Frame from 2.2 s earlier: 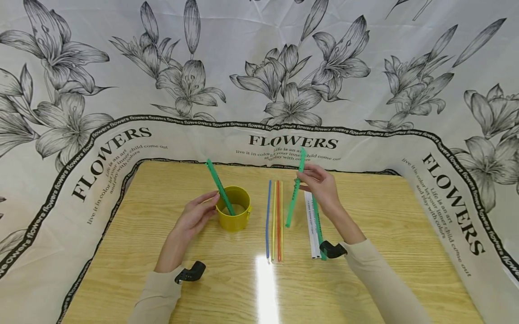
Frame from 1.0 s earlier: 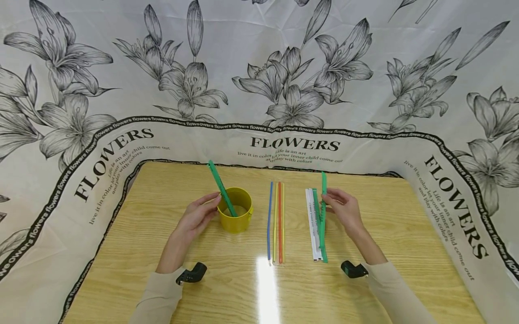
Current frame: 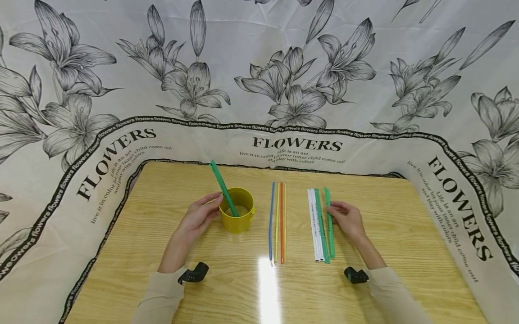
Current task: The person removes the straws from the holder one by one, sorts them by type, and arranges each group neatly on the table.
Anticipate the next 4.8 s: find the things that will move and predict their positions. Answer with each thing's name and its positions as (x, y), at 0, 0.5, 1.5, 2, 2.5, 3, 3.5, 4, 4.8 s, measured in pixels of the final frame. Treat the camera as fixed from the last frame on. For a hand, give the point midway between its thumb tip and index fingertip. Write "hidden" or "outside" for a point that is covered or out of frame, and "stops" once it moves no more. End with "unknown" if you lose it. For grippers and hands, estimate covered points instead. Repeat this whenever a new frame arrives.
right hand: (335, 204) (332, 206) (334, 196) (325, 185) (308, 176) (290, 172) (272, 171) (250, 174) (232, 181)

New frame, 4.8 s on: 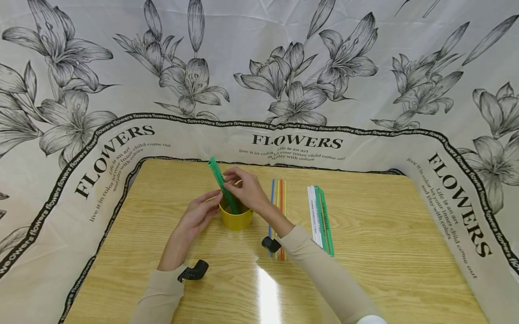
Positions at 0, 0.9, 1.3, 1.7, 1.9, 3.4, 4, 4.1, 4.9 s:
green wrapped straw: (225, 185) (248, 175) (259, 170) (273, 165) (279, 167) (323, 198) (334, 212) (335, 214) (333, 221)
right hand: (232, 179) (256, 167) (272, 157) (289, 151) (294, 153) (332, 182) (342, 193) (343, 196) (339, 202)

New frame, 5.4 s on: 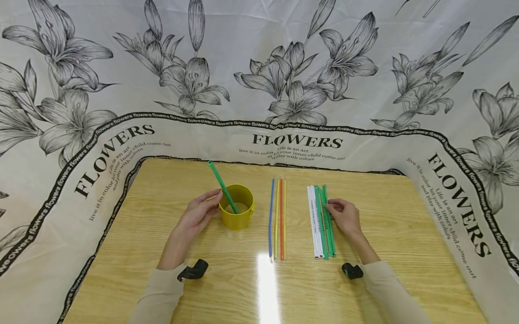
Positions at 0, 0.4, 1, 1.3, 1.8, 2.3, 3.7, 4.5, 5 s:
green wrapped straw: (224, 187) (224, 187) (224, 187) (224, 187) (224, 187) (224, 187) (224, 187) (224, 186) (240, 181)
right hand: (334, 203) (336, 203) (337, 195) (333, 189) (320, 179) (301, 173) (246, 177) (231, 184) (246, 174)

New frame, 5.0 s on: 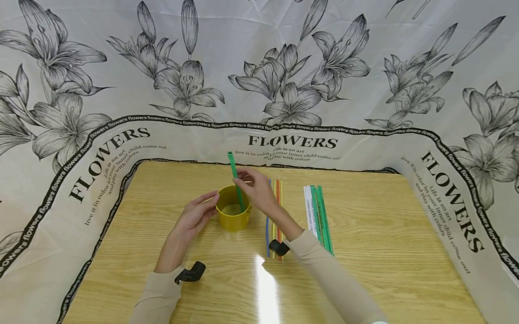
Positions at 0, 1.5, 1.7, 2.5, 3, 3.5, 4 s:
green wrapped straw: (237, 182) (280, 173) (287, 177) (311, 194) (325, 202) (336, 212) (335, 219)
right hand: (242, 176) (293, 156) (298, 160) (321, 177) (333, 186) (344, 194) (340, 201)

